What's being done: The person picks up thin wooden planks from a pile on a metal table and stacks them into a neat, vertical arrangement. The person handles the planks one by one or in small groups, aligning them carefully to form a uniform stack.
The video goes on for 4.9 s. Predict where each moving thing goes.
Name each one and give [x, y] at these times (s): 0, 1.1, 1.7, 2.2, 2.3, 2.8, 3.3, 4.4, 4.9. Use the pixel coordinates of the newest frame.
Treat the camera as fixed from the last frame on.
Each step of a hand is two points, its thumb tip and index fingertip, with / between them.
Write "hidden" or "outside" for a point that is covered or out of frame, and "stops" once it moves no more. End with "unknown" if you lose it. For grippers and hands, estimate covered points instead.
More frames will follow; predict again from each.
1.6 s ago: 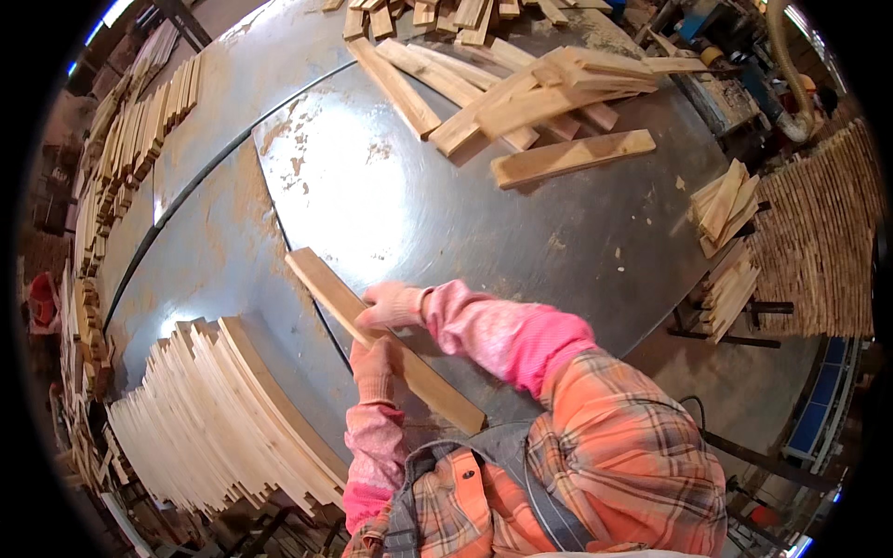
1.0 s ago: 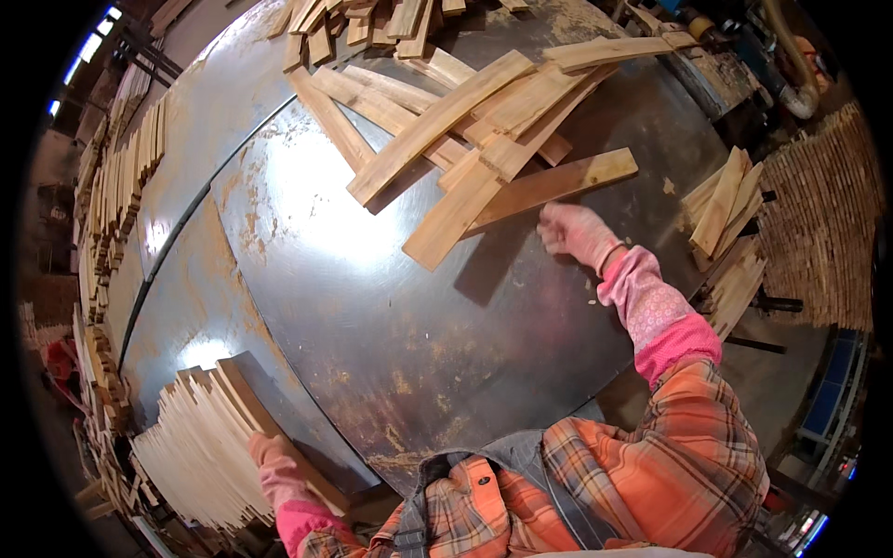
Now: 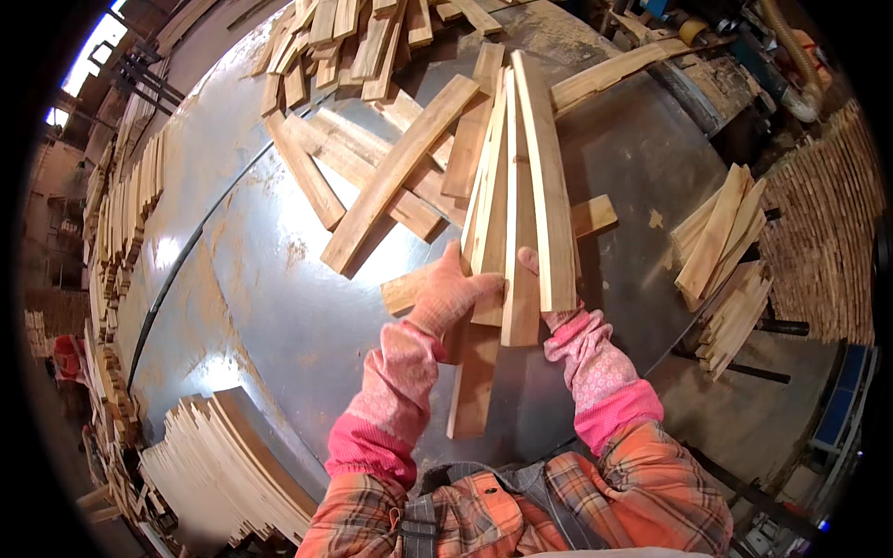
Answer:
bundle of wooden planks: [502, 216] [316, 412] [259, 379] [164, 383] [178, 398] [311, 408] [285, 428] [261, 432] [261, 432]
wooden plank: [400, 170] [400, 170] [400, 170] [400, 170] [400, 170] [400, 170] [400, 170] [417, 169] [368, 166]
wooden plank: [547, 181] [547, 237] [547, 237] [547, 237] [547, 237] [547, 237] [547, 237] [574, 161] [463, 162]
wooden plank: hidden [478, 163] [478, 163] [478, 163] [478, 163] [478, 163] [478, 163] [478, 163] [422, 163]
left hand: [501, 279]/[476, 250] [337, 429]/[337, 413] [277, 383]/[258, 365] [248, 422]/[225, 392] [255, 423]/[239, 399] [307, 419]/[294, 399] [299, 452]/[286, 439] [339, 296]/[331, 283] [359, 250]/[346, 244]
right hand: [525, 252]/[520, 242] [367, 427]/[373, 412] [270, 378]/[276, 352] [249, 418]/[231, 363] [255, 416]/[243, 360] [331, 391]/[331, 370] [307, 430]/[311, 418] [573, 258]/[588, 229] [510, 235]/[511, 201]

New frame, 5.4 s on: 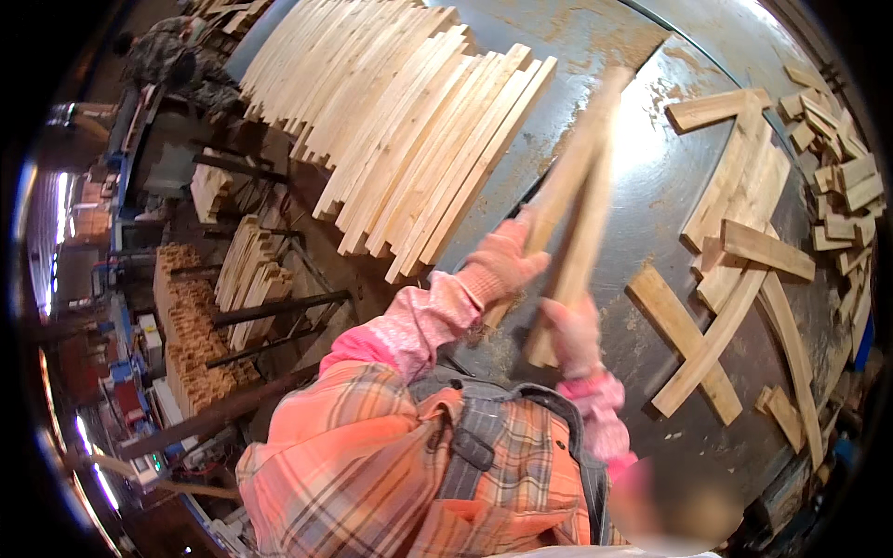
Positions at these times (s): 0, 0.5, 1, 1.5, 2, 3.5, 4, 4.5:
wooden plank: [565, 181] [501, 152] hidden hidden hidden hidden hidden hidden
wooden plank: [579, 251] [516, 169] hidden hidden hidden hidden hidden hidden
wooden plank: [684, 339] [684, 339] [684, 339] [684, 339] [684, 339] [664, 337] [564, 201] [558, 205]
wooden plank: [714, 109] [714, 109] [726, 111] [713, 191] [722, 186] [556, 191] hidden hidden
wooden plank: [712, 342] [712, 342] [751, 255] [743, 306] [732, 301] [531, 201] hidden hidden
pair of wooden planks: [737, 174] [737, 174] [737, 174] [737, 174] [737, 174] [737, 174] [737, 174] [737, 216]
left hand: [541, 256]/[525, 210] [505, 194]/[504, 153] [689, 129]/[680, 98] [665, 242]/[666, 220] [688, 254]/[671, 211] [537, 214]/[534, 161] [558, 242]/[563, 185] [548, 240]/[551, 186]
right hand: [548, 303]/[556, 282] [591, 235]/[615, 227] [760, 221]/[777, 258] [740, 307]/[769, 316] [680, 360]/[725, 367] [668, 363]/[684, 342] [630, 210]/[643, 212] [706, 293]/[741, 280]

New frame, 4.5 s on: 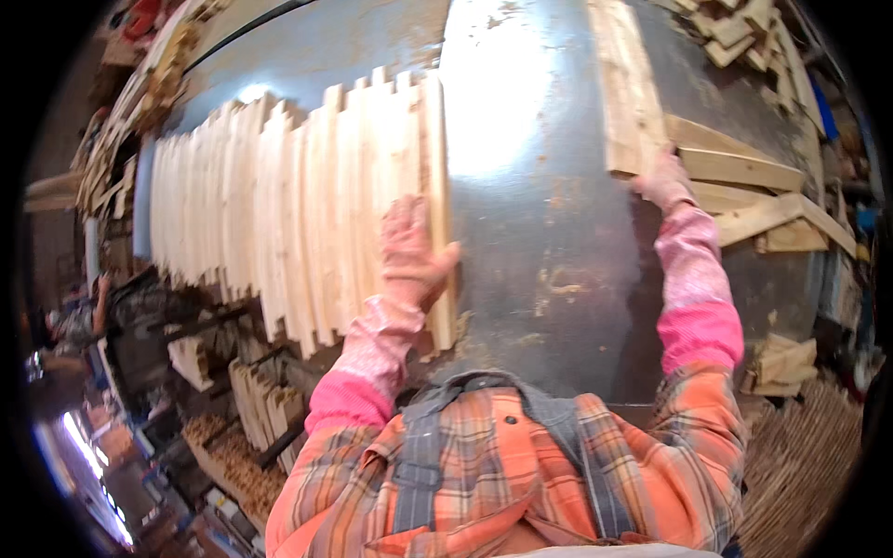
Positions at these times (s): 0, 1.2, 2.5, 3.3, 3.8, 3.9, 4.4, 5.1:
pair of wooden planks: [628, 91] [479, 205] hidden hidden hidden hidden hidden hidden
bundle of wooden planks: [726, 167] [726, 167] [705, 233] [542, 256] [528, 244] [532, 245] [532, 245] hidden
wooden plank: hidden [772, 230] [774, 250] [669, 272] [662, 269] [665, 264] [600, 259] [546, 265]
wooden plank: [829, 226] [829, 226] [829, 226] [829, 226] [829, 226] [829, 226] [829, 226] [738, 270]
left hand: [450, 245]/[421, 197] [476, 220]/[458, 166] [668, 266]/[657, 215] [527, 276]/[478, 239] [542, 289]/[518, 238] [540, 291]/[516, 240] [548, 293]/[524, 244] [559, 279]/[541, 230]
right hand: [647, 183]/[675, 147] [492, 309]/[510, 268] [729, 252]/[757, 272] [561, 348]/[569, 299] [611, 337]/[662, 311] [609, 341]/[661, 314] [574, 357]/[607, 313] [748, 282]/[752, 260]

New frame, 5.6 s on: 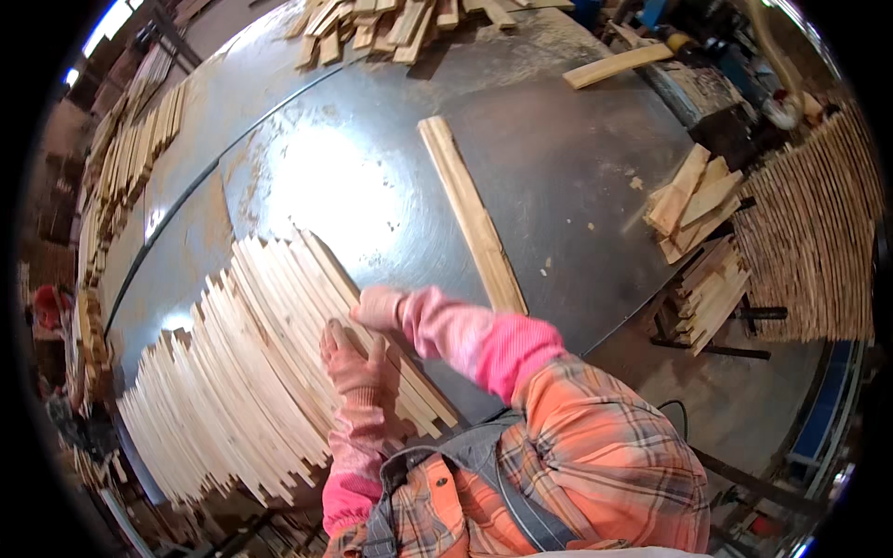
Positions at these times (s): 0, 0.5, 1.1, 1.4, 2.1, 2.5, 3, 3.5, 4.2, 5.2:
wooden plank: [618, 64] [618, 64] [618, 64] [618, 64] [612, 64] [528, 116] [350, 312] [373, 286] hidden hidden
row of wooden planks: [265, 370] [265, 370] [265, 370] [265, 370] [265, 370] [265, 370] [265, 370] [273, 383] [287, 383] [287, 351]
left hand: [376, 339]/[335, 319] [390, 341]/[344, 321] [387, 347]/[345, 326] [376, 362]/[333, 341] [369, 324]/[324, 321] [374, 313]/[331, 310] [410, 365]/[371, 351] [426, 429]/[399, 423] [416, 414]/[421, 410] [360, 464]/[347, 458]
right hand: [355, 310]/[372, 309] [501, 308]/[514, 276] [459, 53]/[468, 65] [562, 115]/[567, 121] [594, 81]/[595, 72] [533, 143]/[526, 150] [418, 336]/[422, 337] [371, 284]/[396, 284] [361, 268]/[383, 258] [370, 299]/[395, 280]

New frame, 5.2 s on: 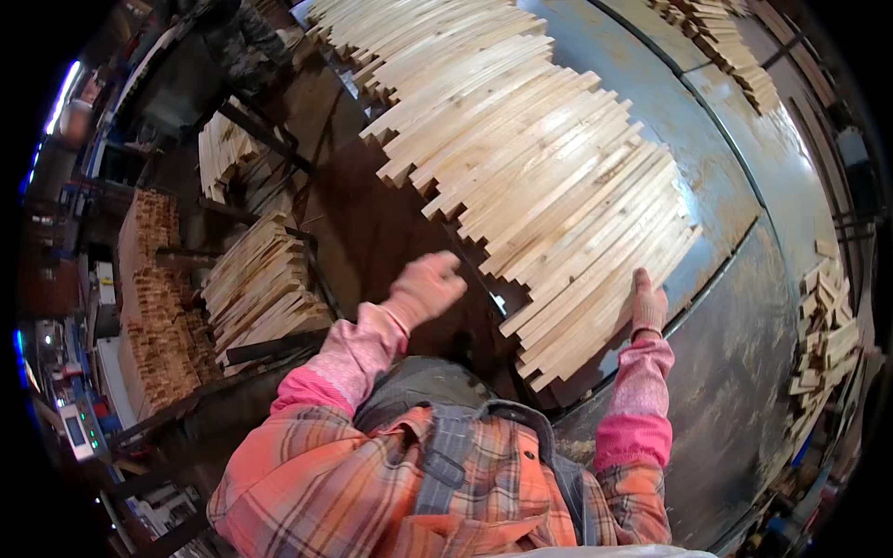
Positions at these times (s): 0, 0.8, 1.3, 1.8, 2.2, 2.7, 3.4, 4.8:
row of wooden planks: [516, 167] [471, 103] stops
reddish wooden plank: hidden [489, 133] [486, 125] [506, 54] [393, 53] [390, 79] [405, 22] [401, 22]
wooden plank: hidden hidden hidden hidden [470, 78] [462, 65] [443, 54] [477, 128]
left hand: [462, 284]/[458, 264] [418, 191]/[419, 194] [409, 175]/[420, 184] [468, 125]/[469, 103] [390, 89]/[395, 94] [381, 116]/[388, 119] [394, 63]/[387, 66] [386, 201]/[392, 203]
right hand: [638, 270]/[647, 288] [558, 81]/[573, 79] [563, 68]/[576, 77] [553, 13]/[573, 17] [537, 34]/[552, 37] [529, 23]/[544, 33] [435, 59]/[449, 60] [561, 54]/[578, 67]

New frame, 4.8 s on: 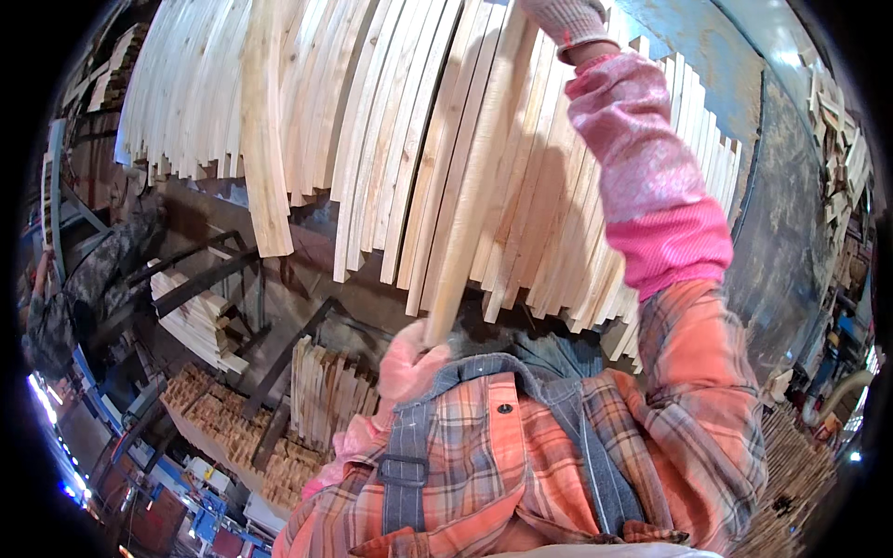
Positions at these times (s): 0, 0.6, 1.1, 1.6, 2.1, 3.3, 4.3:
row of wooden planks: [419, 139] [419, 139] [419, 139] [419, 139] [419, 139] [514, 157] [564, 148]
wooden plank: [474, 174] [274, 115] [266, 108] stops
left hand: [447, 341]/[446, 325] [295, 265]/[308, 264] [472, 339]/[473, 313] [501, 301]/[479, 298] [487, 338]/[484, 327] [224, 141]/[216, 141] [444, 154]/[430, 113]
right hand: outside [519, 153]/[521, 124] [558, 8]/[578, 7] outside outside [724, 242]/[708, 251] [676, 296]/[670, 288]

